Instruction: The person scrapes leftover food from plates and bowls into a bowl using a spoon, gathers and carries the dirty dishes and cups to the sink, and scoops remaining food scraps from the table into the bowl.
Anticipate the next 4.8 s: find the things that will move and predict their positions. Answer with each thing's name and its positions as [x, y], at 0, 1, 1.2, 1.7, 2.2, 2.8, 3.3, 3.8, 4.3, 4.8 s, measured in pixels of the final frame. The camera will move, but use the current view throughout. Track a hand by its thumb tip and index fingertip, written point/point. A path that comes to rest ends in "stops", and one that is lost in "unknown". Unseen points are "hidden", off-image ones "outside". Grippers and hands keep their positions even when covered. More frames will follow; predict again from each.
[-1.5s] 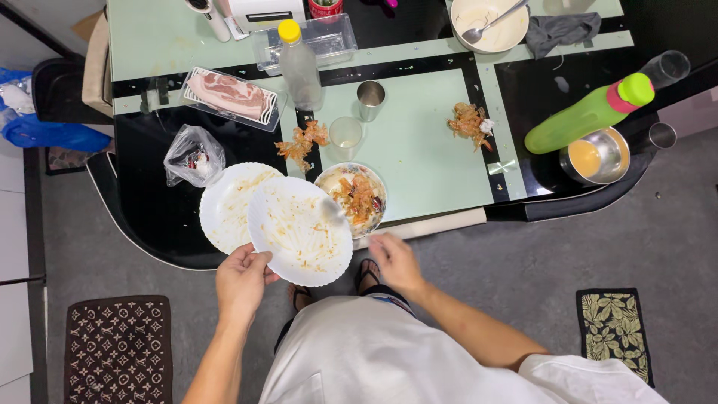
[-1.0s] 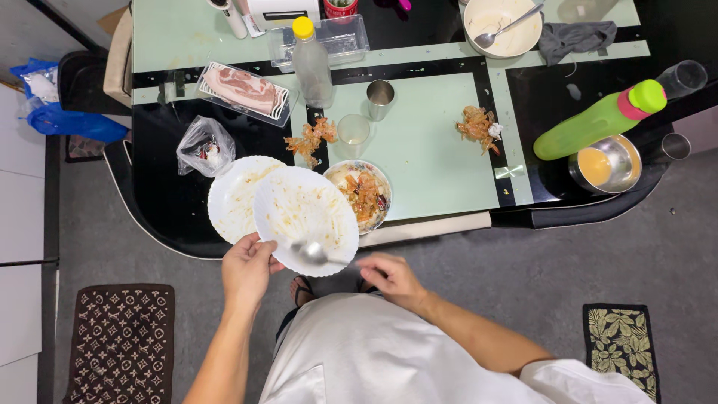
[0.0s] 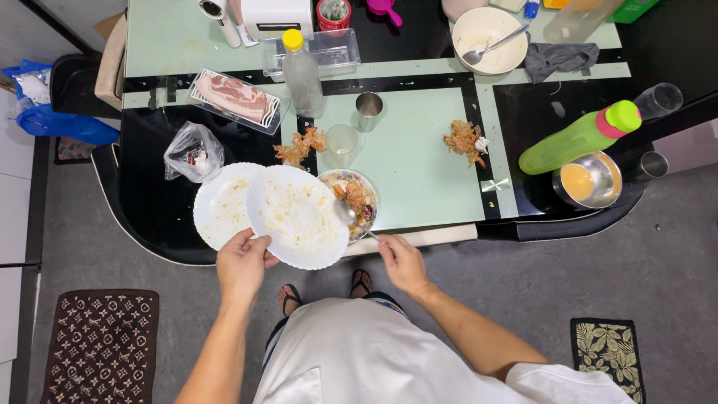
white scalloped plate: [297, 218] [316, 224] [317, 228] [321, 232] [312, 228] [307, 232] [258, 223] [221, 220] [231, 199] [239, 208]
metal spoon: [357, 223] [313, 233] [336, 222] [314, 216] [351, 214] [345, 227] [365, 230] [344, 225] [331, 232] [344, 224]
left hand: [266, 237]/[264, 226] [284, 242]/[283, 231] [283, 246]/[283, 234] [285, 248]/[287, 238] [275, 247]/[275, 235] [267, 252]/[266, 240] [227, 265]/[226, 256] [212, 263]/[209, 254] [232, 243]/[232, 238] [290, 246]/[293, 243]
right hand: [381, 243]/[380, 237] [346, 257]/[342, 250] [364, 240]/[362, 235] [346, 240]/[344, 233] [360, 241]/[359, 233] [369, 251]/[367, 242] [384, 251]/[383, 243] [363, 245]/[362, 238] [341, 256]/[348, 248] [360, 249]/[359, 250]

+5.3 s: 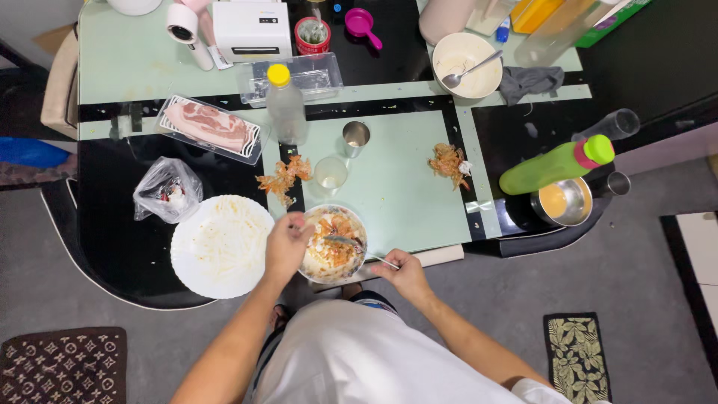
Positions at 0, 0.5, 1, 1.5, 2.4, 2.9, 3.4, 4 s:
metal spoon: [357, 248] [379, 140] [349, 91] [388, 101] [433, 159] [396, 138] [387, 160] [301, 175]
metal spoon: [468, 71] [468, 71] [468, 71] [468, 71] [468, 71] [468, 71] [462, 64] [409, 81]
short clear cup: [330, 176] [330, 176] [337, 179] [365, 166] [418, 154] [393, 155] stops
steel cup: [356, 138] [356, 138] [364, 128] [370, 156] [419, 146] [398, 148] stops
large cream bowl: [467, 66] [467, 66] [467, 66] [467, 66] [467, 66] [467, 66] [458, 63] [404, 83]
left hand: [312, 229]/[302, 219] [351, 201]/[311, 165] [353, 192]/[322, 164] [382, 174]/[354, 144] [447, 180]/[443, 176] [409, 155]/[413, 161] [397, 179]/[400, 179] [313, 201]/[316, 211]
right hand: [373, 270]/[380, 268] [378, 186]/[394, 170] [357, 140]/[368, 123] [388, 140]/[415, 146] [441, 188]/[442, 184] [457, 112]/[458, 113] [458, 92]/[457, 92] [443, 116]/[434, 109]

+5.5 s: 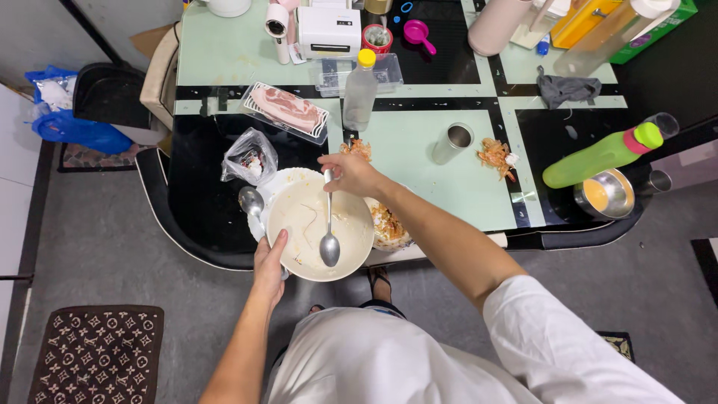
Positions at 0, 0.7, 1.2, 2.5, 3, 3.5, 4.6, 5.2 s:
metal spoon: [259, 219] [286, 205] [307, 185] [299, 177] [290, 181] [299, 180] [317, 178] [307, 182]
metal spoon: [330, 222] [376, 206] [367, 146] [413, 212] [406, 201] [375, 196] [386, 171] [387, 207]
large cream bowl: [321, 230] [350, 218] [373, 199] [367, 182] [355, 178] [365, 178] [383, 185] [371, 177]
left hand: [283, 231]/[286, 226] [298, 211]/[311, 212] [321, 192]/[331, 196] [331, 189]/[322, 189] [320, 188]/[314, 189] [326, 187]/[324, 188] [343, 190]/[339, 190] [339, 189]/[331, 189]
right hand: [326, 190]/[321, 155] [403, 182]/[397, 179] [387, 139]/[377, 132] [442, 206]/[439, 207] [439, 208]/[433, 209] [407, 198]/[402, 195] [414, 178]/[406, 175] [417, 210]/[411, 212]

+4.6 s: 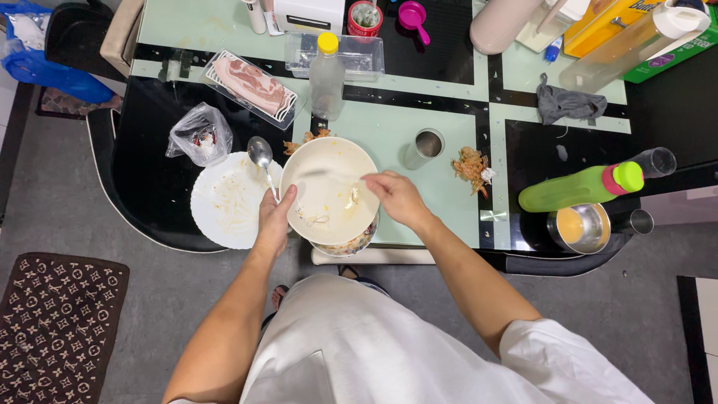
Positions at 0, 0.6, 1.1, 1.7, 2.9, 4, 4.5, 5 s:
metal spoon: [267, 171] [257, 173] [243, 173] [245, 175] [251, 179] [249, 173] [234, 179] [245, 188]
metal spoon: [334, 176] [339, 211] [361, 226] [329, 204] [351, 190] [346, 213] [363, 220] [336, 185]
large cream bowl: [330, 191] [319, 180] [303, 171] [305, 172] [310, 180] [308, 174] [292, 174] [311, 202]
left hand: [293, 188]/[293, 185] [289, 186]/[285, 183] [282, 185]/[272, 181] [283, 186]/[276, 182] [287, 192]/[280, 193] [285, 184]/[276, 189] [270, 185]/[264, 191] [262, 190]/[273, 202]
right hand: [370, 185]/[365, 180] [375, 217]/[371, 217] [392, 224]/[389, 222] [365, 204]/[361, 203] [382, 189]/[382, 188] [382, 216]/[378, 215] [394, 222]/[390, 218] [372, 188]/[366, 183]

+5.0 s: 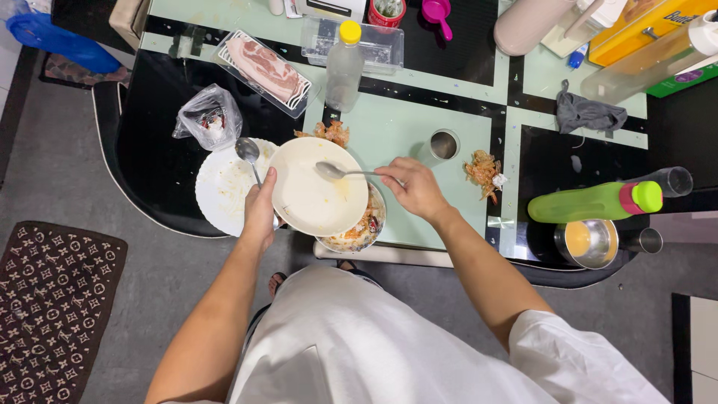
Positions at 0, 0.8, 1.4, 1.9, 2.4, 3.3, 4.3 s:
metal spoon: [254, 166] [244, 190] [247, 181] [245, 177] [192, 184] [195, 218] [230, 189]
metal spoon: [347, 172] [364, 232] [342, 252] [323, 238] [356, 232] [239, 178] [239, 178]
large cream bowl: [319, 186] [285, 243] [280, 239] [278, 236] [255, 204] [233, 179] [233, 179]
left hand: [271, 170]/[281, 183] [261, 201]/[266, 222] [260, 196]/[264, 213] [257, 192]/[262, 206] [214, 192]/[219, 201] [208, 230]/[214, 243] [373, 248]/[370, 224]
right hand: [383, 178]/[378, 172] [379, 260]/[373, 245] [363, 285]/[357, 262] [350, 270]/[343, 248] [366, 266]/[367, 254] [272, 238]/[274, 234] [383, 247]/[377, 248]

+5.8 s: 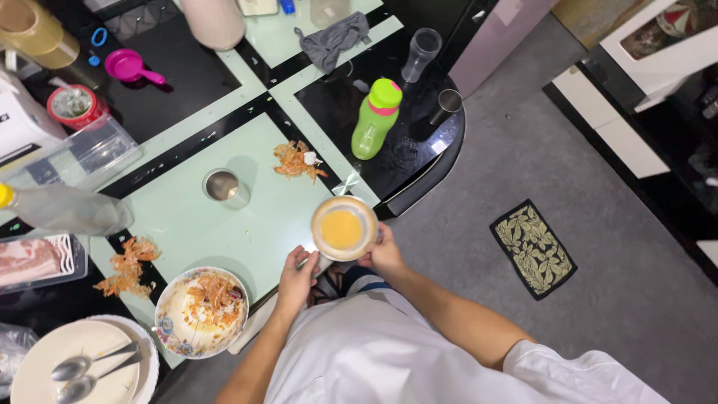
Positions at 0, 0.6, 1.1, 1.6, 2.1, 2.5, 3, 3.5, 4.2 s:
steel bowl with orange sauce: [343, 229] [286, 235] [289, 227] stops
green bottle with pink collar: [376, 119] [376, 119] [376, 119] [376, 119] [383, 126] [298, 151] [113, 199] [147, 194] [141, 195]
steel cup: [445, 107] [445, 107] [445, 107] [473, 15] [431, 48] [359, 90] [276, 151] [247, 198] [247, 188]
tall clear glass: [421, 55] [421, 55] [421, 55] [421, 55] [418, 62] [344, 115] [266, 174] [235, 216] [240, 200]
left hand: [315, 254]/[302, 247] [299, 259]/[259, 247] [392, 130]/[347, 94] [428, 114]/[386, 71] [411, 118]/[371, 97] [320, 145]/[258, 134] [128, 197]/[40, 204] [159, 185]/[95, 178] [211, 232]/[147, 207]
right hand: [365, 246]/[377, 224] [329, 231]/[344, 207] [441, 111]/[483, 75] [460, 23]/outside [424, 58]/[436, 24] [357, 109]/[352, 66] [270, 178]/[259, 130] [236, 226]/[232, 178] [239, 217]/[231, 171]

